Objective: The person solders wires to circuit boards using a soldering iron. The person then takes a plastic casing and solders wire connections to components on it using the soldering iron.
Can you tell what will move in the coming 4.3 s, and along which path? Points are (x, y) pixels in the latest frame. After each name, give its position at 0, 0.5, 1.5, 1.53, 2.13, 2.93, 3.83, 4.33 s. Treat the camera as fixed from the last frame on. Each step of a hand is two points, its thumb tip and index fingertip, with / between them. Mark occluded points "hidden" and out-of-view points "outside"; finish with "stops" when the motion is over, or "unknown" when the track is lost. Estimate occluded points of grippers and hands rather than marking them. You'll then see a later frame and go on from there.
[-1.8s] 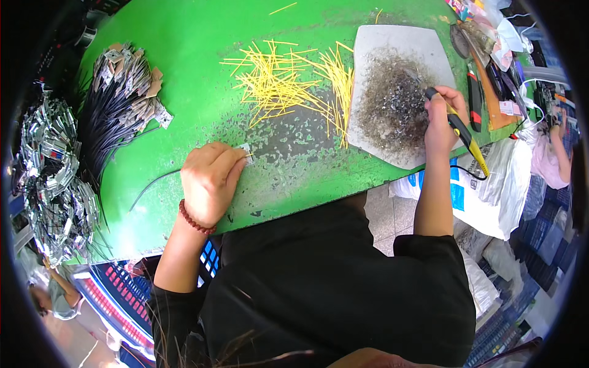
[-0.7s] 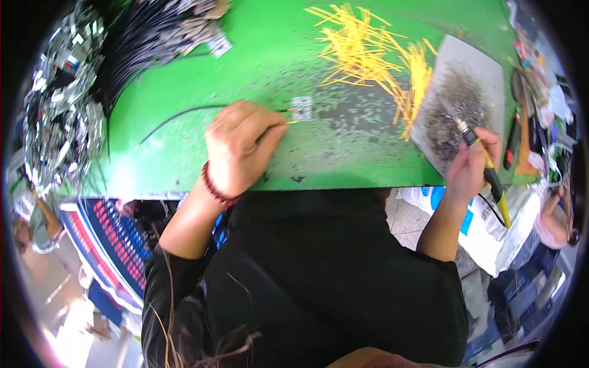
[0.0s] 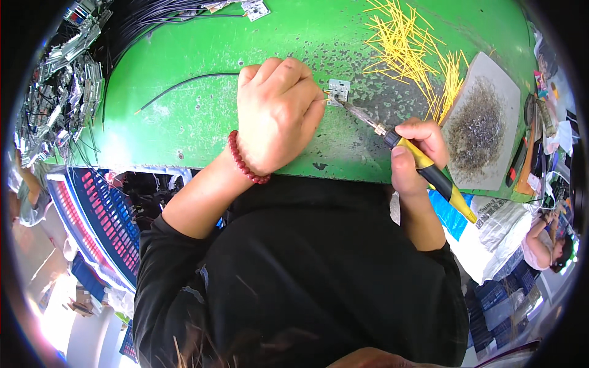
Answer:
yellow and black soldering iron: (413, 155) (414, 159) (472, 171) (470, 170) (415, 157) (412, 147) (395, 121) (539, 253)
short yellow wire: (326, 99) hidden hidden hidden (312, 101) stops
left hand: (315, 98)/(313, 100) (316, 99)/(315, 100) (393, 50)/(389, 46) (386, 50)/(381, 46) (308, 103)/(307, 102) (303, 102)/(303, 102) (61, 117)/(60, 117) (130, 144)/(111, 152)
right hand: (392, 148)/(401, 131) (393, 156)/(405, 135) (466, 162)/(473, 152) (464, 162)/(471, 150) (394, 149)/(404, 133) (394, 144)/(406, 122) (370, 102)/(371, 73) (533, 252)/(569, 214)

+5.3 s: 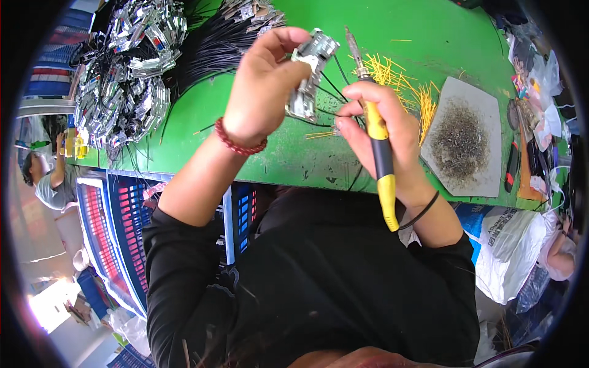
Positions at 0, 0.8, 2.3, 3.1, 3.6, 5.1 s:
yellow and black soldering iron: (374, 120) (363, 128) (382, 139) (401, 142) (490, 188) (407, 158)
silver plastic casing with black wires: (310, 75) (219, 104) stops
left hand: (307, 67)/(306, 41) (284, 118)/(287, 95) (343, 139)/(341, 134) (338, 136)/(338, 131) (331, 130)/(334, 128) (336, 127)/(331, 127)
right hand: (341, 119)/(345, 92) (344, 132)/(339, 113) (353, 139)/(365, 115) (383, 132)/(384, 115) (486, 168)/(489, 165) (395, 151)/(400, 146)

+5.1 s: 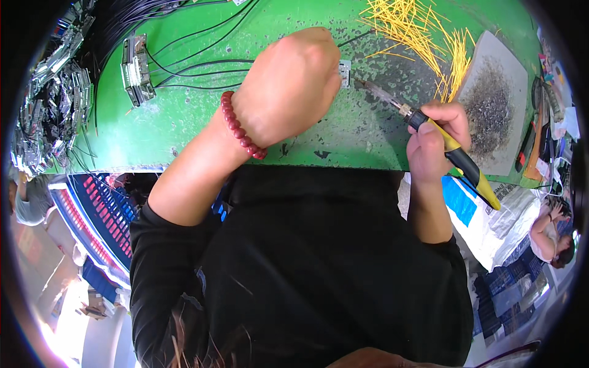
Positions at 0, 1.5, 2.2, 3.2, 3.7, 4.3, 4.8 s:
yellow and black soldering iron: (435, 134) (432, 133) (432, 134) (446, 121) (449, 97) (440, 89) (428, 102)
left hand: (329, 72)/(321, 72) (332, 68)/(321, 67) (333, 68)/(322, 67) (327, 67)/(320, 64) (328, 102)/(335, 89) (356, 82)/(356, 67) (351, 85)/(347, 83)
right hand: (421, 120)/(425, 111) (417, 121)/(421, 107) (416, 120)/(423, 109) (435, 112)/(438, 79) (388, 72)/(414, 47) (382, 76)/(413, 44) (381, 79)/(397, 53)

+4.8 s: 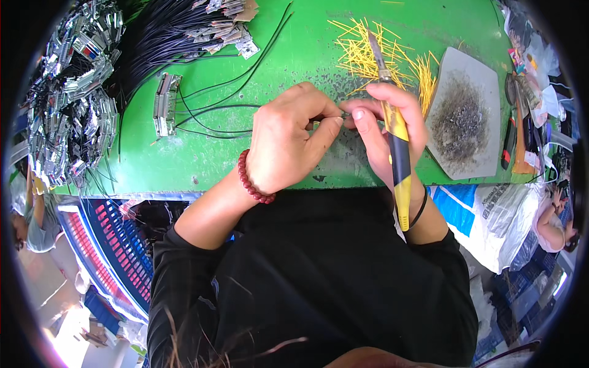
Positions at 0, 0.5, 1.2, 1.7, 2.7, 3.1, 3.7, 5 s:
yellow and black soldering iron: (393, 121) (422, 144) (406, 145) (407, 143) (411, 143) (416, 144) (420, 153) (392, 92)
left hand: (334, 119)/(331, 118) (321, 111)/(319, 111) unknown
right hand: (355, 111)/(365, 89) (418, 132)/(396, 106) (388, 136)/(393, 128) (392, 136)/(397, 127) (397, 137)/(403, 126) (403, 135)/(408, 124) (402, 145)/(408, 131) (343, 88)/(355, 54)

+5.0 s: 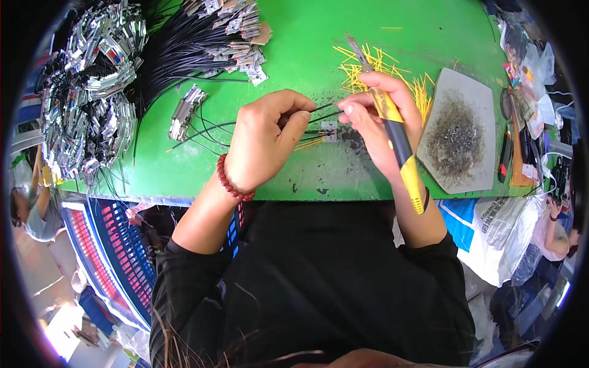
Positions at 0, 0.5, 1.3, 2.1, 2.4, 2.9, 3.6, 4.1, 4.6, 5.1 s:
yellow and black soldering iron: (387, 112) (388, 129) (379, 136) (383, 140) (376, 137) (348, 137) (443, 171) (492, 174) (489, 164) (492, 169)
left hand: (301, 116)/(305, 108) (312, 131)/(311, 126) (321, 138)/(319, 135) (321, 138)/(318, 135) (322, 142)/(319, 140) (316, 141)/(313, 139) (323, 137)/(322, 136) (313, 139)/(313, 137) stops
right hand: (344, 109)/(355, 79) (346, 134)/(359, 100) (347, 132)/(352, 111) (348, 134)/(354, 115) (348, 130)/(350, 108) (335, 139)/(322, 126) (441, 168)/(434, 138) (487, 153)/(488, 153) (483, 144)/(485, 144) (487, 148)/(488, 148)

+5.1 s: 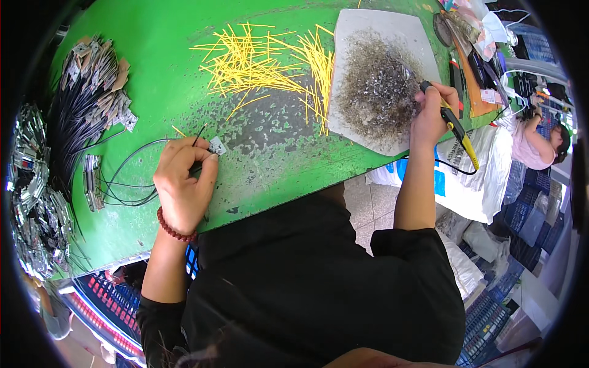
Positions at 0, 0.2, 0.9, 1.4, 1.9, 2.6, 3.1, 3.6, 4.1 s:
yellow and black soldering iron: (443, 109) (441, 106) (312, 167) (307, 165) (309, 162) (304, 161) (303, 161) (310, 161) (308, 159)
right hand: (429, 85)/(431, 85) (427, 84)/(429, 83) (284, 167)/(293, 150) (282, 164)/(289, 147) (285, 162)/(294, 145) (280, 161)/(288, 143) (280, 160)/(285, 146) (289, 161)/(296, 141) (285, 158)/(294, 140)

